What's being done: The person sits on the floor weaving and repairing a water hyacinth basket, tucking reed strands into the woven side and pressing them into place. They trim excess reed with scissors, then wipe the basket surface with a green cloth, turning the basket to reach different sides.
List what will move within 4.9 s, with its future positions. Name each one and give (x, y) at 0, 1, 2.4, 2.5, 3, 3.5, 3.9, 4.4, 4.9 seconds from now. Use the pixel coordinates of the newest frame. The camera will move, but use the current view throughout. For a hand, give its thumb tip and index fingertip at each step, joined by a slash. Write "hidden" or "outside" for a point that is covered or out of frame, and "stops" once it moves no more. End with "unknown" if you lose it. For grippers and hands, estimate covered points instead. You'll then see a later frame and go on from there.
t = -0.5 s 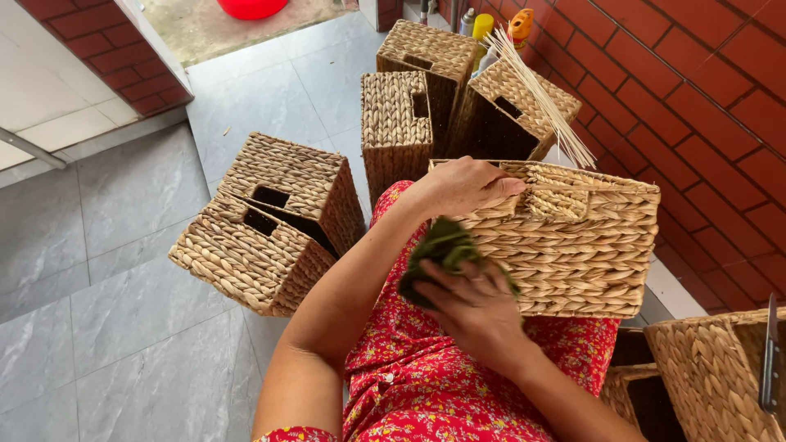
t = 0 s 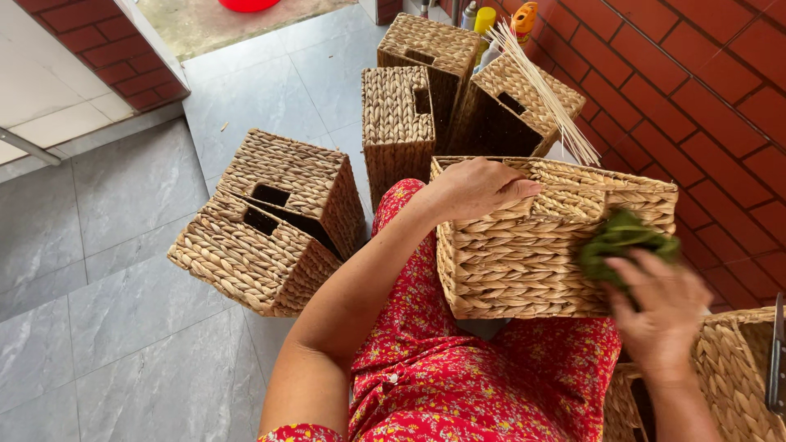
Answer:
green cloth: (626, 248) (647, 248) (510, 220) (470, 244) (650, 255) (454, 266) (570, 269) (490, 262) (510, 255)
left hand: (540, 190)/(516, 193) (537, 188)/(511, 196) (523, 185)/(507, 191) (521, 188)/(507, 193) (535, 189)/(507, 197) (521, 185)/(509, 191) (530, 190)/(511, 193) (524, 188)/(510, 187) (527, 194)/(506, 198)
right hand: (598, 286)/(607, 263) (610, 274)/(624, 253) (480, 278)/(482, 250) (454, 291)/(441, 263) (619, 277)/(632, 259) (437, 313)/(428, 289) (564, 315)/(562, 288) (469, 316)/(467, 288) (511, 310)/(506, 288)

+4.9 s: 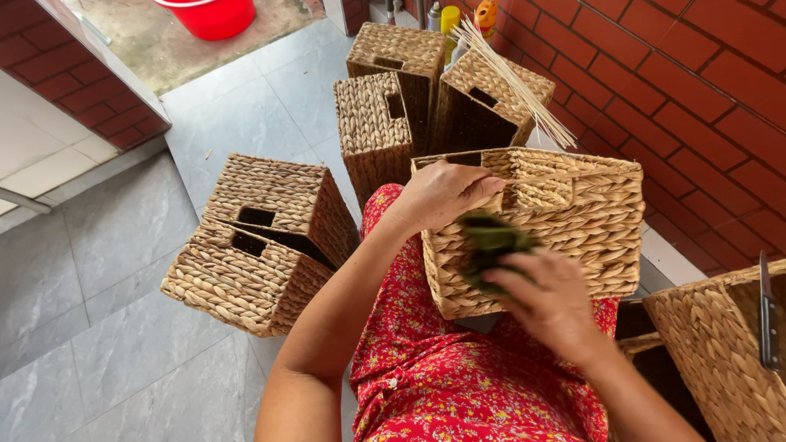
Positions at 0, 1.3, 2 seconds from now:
green cloth: (494, 246) (589, 215) (438, 232)
left hand: (500, 184)/(482, 190) (499, 179)/(479, 188) (490, 170)/(467, 190)
right hand: (502, 299)/(493, 278) (577, 250)/(581, 224) (420, 275)/(414, 253)

